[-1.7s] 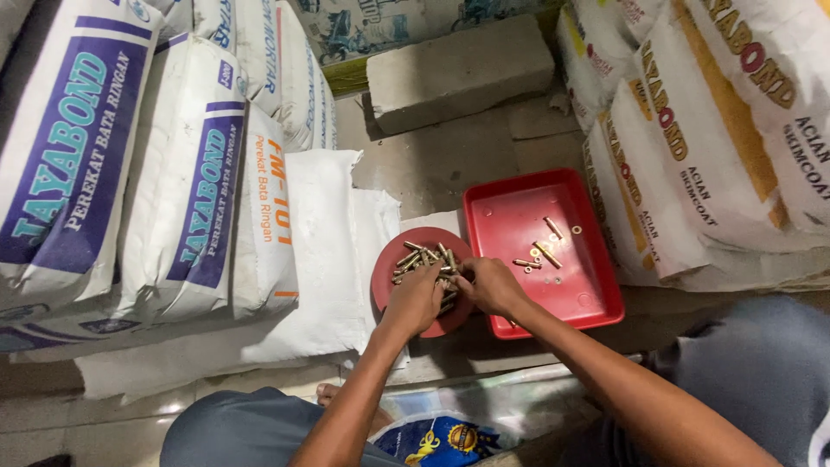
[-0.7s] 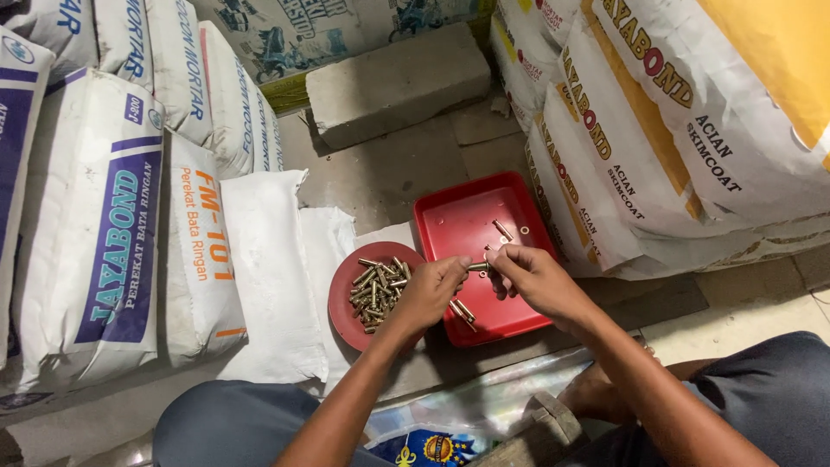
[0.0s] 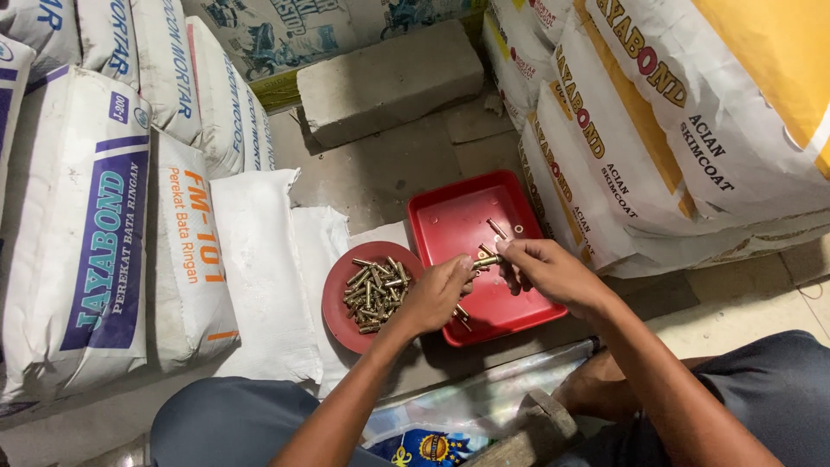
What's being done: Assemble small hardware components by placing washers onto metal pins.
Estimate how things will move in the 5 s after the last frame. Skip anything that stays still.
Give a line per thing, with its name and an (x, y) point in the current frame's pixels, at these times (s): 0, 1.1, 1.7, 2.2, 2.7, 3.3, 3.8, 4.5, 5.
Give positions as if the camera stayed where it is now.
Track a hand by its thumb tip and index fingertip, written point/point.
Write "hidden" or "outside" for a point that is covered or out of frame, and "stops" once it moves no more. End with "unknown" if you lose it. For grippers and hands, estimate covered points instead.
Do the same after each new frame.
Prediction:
brass-colored metal pin: (486, 262) (489, 263) (483, 260) (479, 263) (476, 259) (476, 256) (456, 216) stops
left hand: (466, 262)/(467, 289) (473, 266)/(465, 290) (468, 263)/(464, 286) (466, 250)/(462, 285) (458, 249)/(460, 279) (458, 250)/(457, 276) (456, 264)/(450, 233) (401, 327)/(394, 328) (400, 293)/(397, 293)
right hand: (499, 247)/(502, 274) (498, 250)/(498, 271) (494, 246)/(498, 272) (491, 250)/(491, 257) (499, 243)/(499, 248) (497, 251)/(488, 232) (492, 255)/(491, 219) (421, 297)/(413, 296) (415, 290)/(416, 284)

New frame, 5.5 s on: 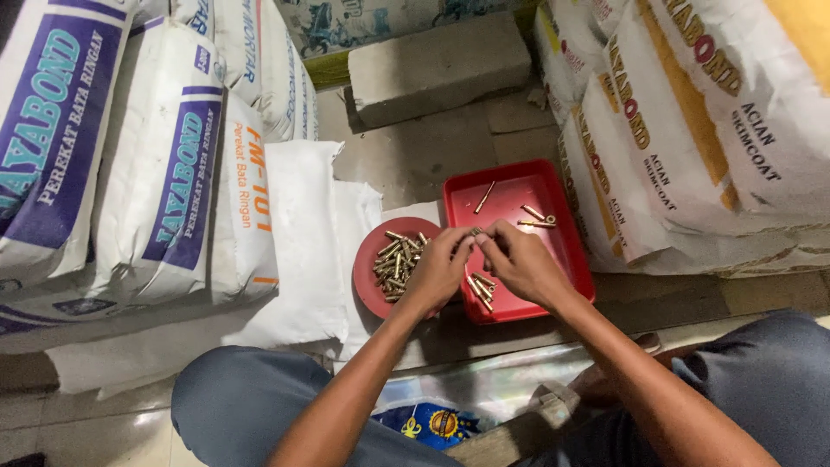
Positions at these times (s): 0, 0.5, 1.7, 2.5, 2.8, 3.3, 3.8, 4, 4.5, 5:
brass-colored metal pin: (475, 233) (496, 248) (505, 240) (504, 239) (510, 244) (511, 246) (507, 235) stops
left hand: (470, 237)/(482, 231) (510, 253)/(511, 241) (492, 230)/(482, 253) (493, 230)/(487, 254) (503, 250)/(511, 248) (503, 246)/(509, 233) (497, 237)/(500, 228) stops
right hand: (483, 244)/(481, 249) (519, 238)/(519, 263) (527, 234)/(530, 245) (513, 249)/(512, 230) (522, 245)/(518, 236) (525, 237)/(527, 252) (528, 235)/(524, 224) (530, 232)/(525, 239) (529, 234)/(528, 216) (528, 235)/(521, 235)

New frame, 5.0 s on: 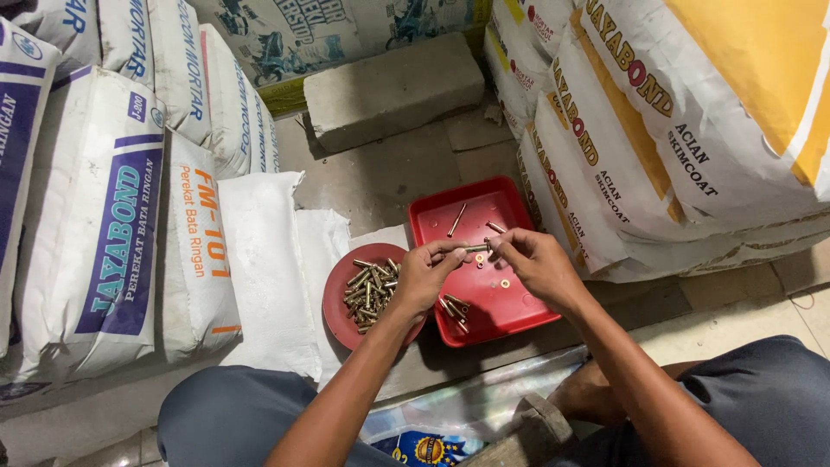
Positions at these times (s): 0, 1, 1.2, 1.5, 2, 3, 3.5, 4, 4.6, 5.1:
brass-colored metal pin: (475, 246) (476, 252) (482, 273) stops
left hand: (464, 250)/(467, 242) (467, 260)/(467, 240) (436, 276)/(431, 246) (400, 321)/(396, 317) (391, 345)/(391, 337) (455, 262)/(459, 295) (466, 257)/(465, 285) (471, 268)/(467, 284) (474, 273)/(476, 272) (474, 273)/(476, 274)
right hand: (494, 245)/(488, 246) (488, 258)/(484, 245) (485, 260)/(485, 235) (424, 313)/(412, 304) (414, 317)/(409, 310) (487, 271)/(484, 254) (500, 255)/(495, 269) (502, 259)/(495, 241) (497, 264)/(494, 256) (506, 252)/(498, 257)

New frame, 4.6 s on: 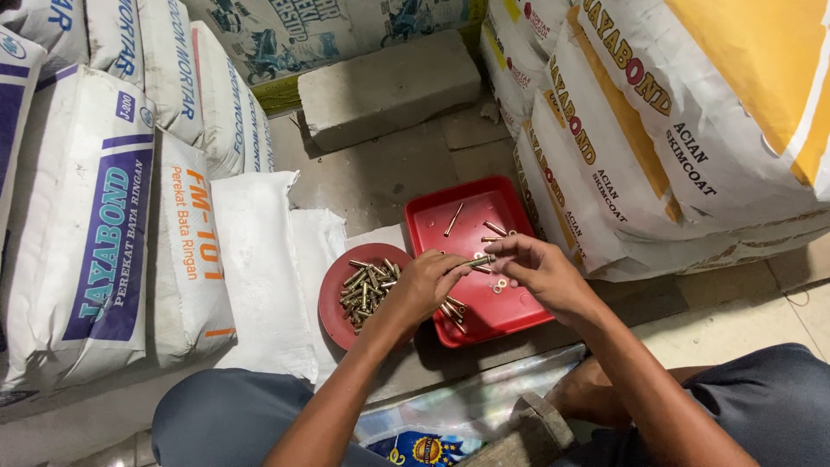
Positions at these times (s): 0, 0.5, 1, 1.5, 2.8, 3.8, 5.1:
brass-colored metal pin: (479, 261) (481, 260) (480, 261) (477, 263) (546, 285) (546, 285) hidden
brass-colored metal pin: hidden hidden hidden hidden hidden (424, 294) (466, 269)
left hand: (468, 271)/(470, 269) (468, 271)/(469, 272) (469, 271)/(469, 274) (469, 271)/(472, 275) (399, 311)/(391, 314) (420, 281)/(419, 296) (459, 276)/(461, 273)
right hand: (490, 261)/(488, 254) (499, 250)/(492, 255) (493, 261)/(490, 250) (488, 261)/(482, 257) (418, 321)/(412, 318) (433, 300)/(435, 299) (473, 264)/(481, 278)

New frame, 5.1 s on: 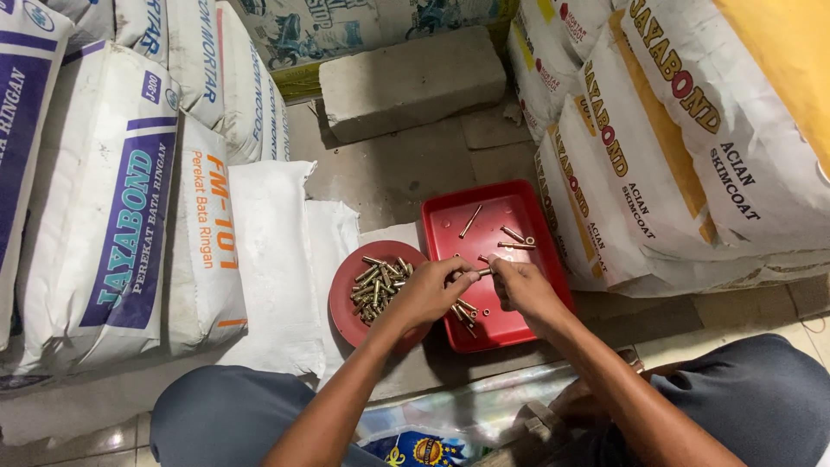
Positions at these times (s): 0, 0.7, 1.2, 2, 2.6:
left hand: (475, 280)/(476, 277) (463, 258)/(461, 286) (463, 255)/(453, 285) (469, 267)/(461, 274) (467, 264)/(457, 280)
right hand: (490, 268)/(497, 283) (490, 267)/(484, 283) (487, 270)/(485, 251) (492, 260)/(486, 268) (494, 255)/(488, 260)

